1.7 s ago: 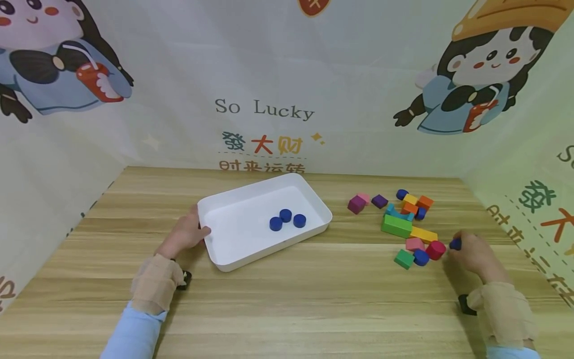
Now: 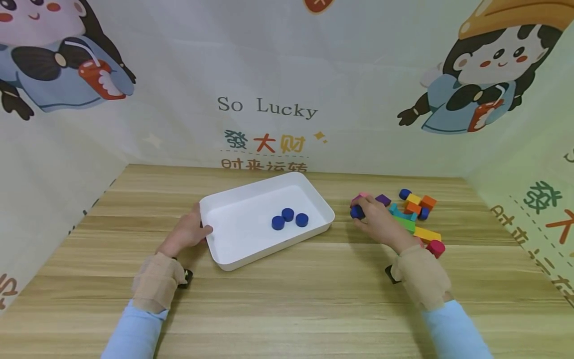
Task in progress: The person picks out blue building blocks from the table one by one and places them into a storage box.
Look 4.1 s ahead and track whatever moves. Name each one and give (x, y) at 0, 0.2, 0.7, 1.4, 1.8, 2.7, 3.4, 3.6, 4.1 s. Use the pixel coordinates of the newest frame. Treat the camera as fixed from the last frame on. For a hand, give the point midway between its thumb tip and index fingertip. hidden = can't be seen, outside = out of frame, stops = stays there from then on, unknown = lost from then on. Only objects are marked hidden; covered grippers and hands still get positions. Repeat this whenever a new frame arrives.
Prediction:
blue round block: (357, 211) (346, 209) (323, 207) (294, 211) (286, 211) (266, 221) (258, 228) (257, 230) (253, 234)
right hand: (342, 210) (331, 208) (310, 205) (284, 210) (277, 211) (259, 219) (251, 226) (250, 227) (248, 230)

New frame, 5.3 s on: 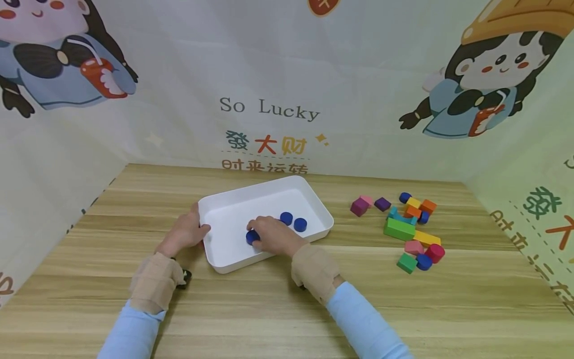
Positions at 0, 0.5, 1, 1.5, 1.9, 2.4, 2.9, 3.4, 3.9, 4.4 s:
right hand: (247, 232) (247, 231) (261, 222) (308, 203) (343, 208) (372, 216) (387, 228) (398, 240) (411, 251) (403, 254)

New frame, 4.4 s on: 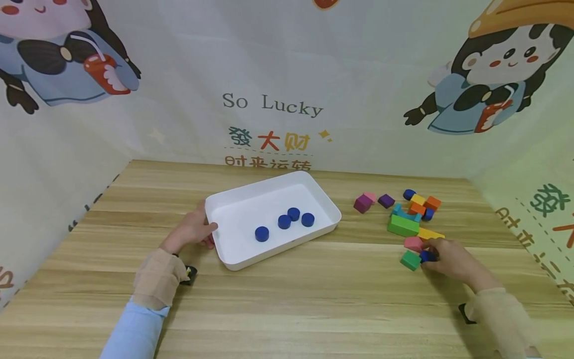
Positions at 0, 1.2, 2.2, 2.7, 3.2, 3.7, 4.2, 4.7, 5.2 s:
blue round block: (428, 256) (427, 246) (378, 221) (353, 211) (328, 205) (305, 206) (287, 212) (279, 218) (277, 226)
right hand: (406, 252) (404, 243) (359, 218) (336, 209) (314, 204) (292, 206) (277, 210) (270, 217) (268, 224)

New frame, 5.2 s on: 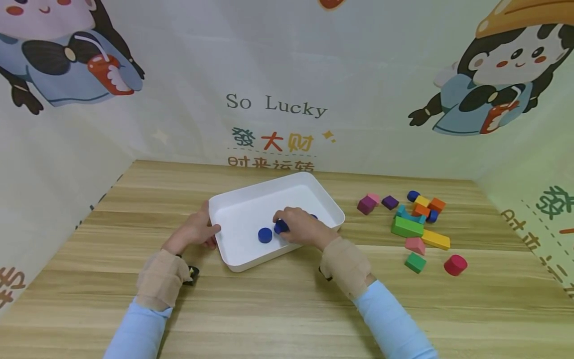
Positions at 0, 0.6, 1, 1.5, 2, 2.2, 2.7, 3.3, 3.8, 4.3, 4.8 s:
right hand: (271, 225) (271, 231) (271, 231) (272, 231) (270, 230) (270, 228) (277, 224) (303, 213) (326, 212) (342, 207) (359, 209)

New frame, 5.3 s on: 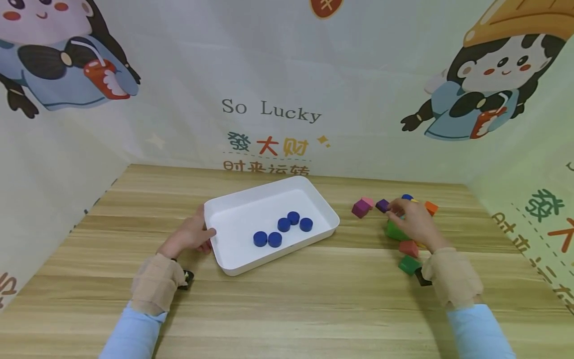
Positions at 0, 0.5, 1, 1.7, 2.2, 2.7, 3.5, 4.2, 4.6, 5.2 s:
blue round block: (425, 219) (425, 219) (425, 219) (424, 219) (423, 220) (424, 221) (425, 216) (399, 203) (376, 200) (344, 197)
right hand: (374, 209) (391, 209) (405, 213) (408, 216) (407, 217) (405, 218) (408, 217) (381, 201) (360, 198) (331, 195)

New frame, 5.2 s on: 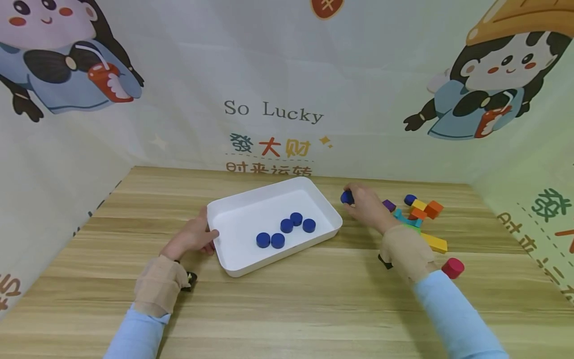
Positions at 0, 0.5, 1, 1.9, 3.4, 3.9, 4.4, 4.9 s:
blue round block: (347, 197) (323, 196) (313, 198) (310, 205) (305, 210) stops
right hand: (334, 196) (312, 195) (303, 197) (299, 203) (295, 207) (295, 203) (302, 195) (317, 193)

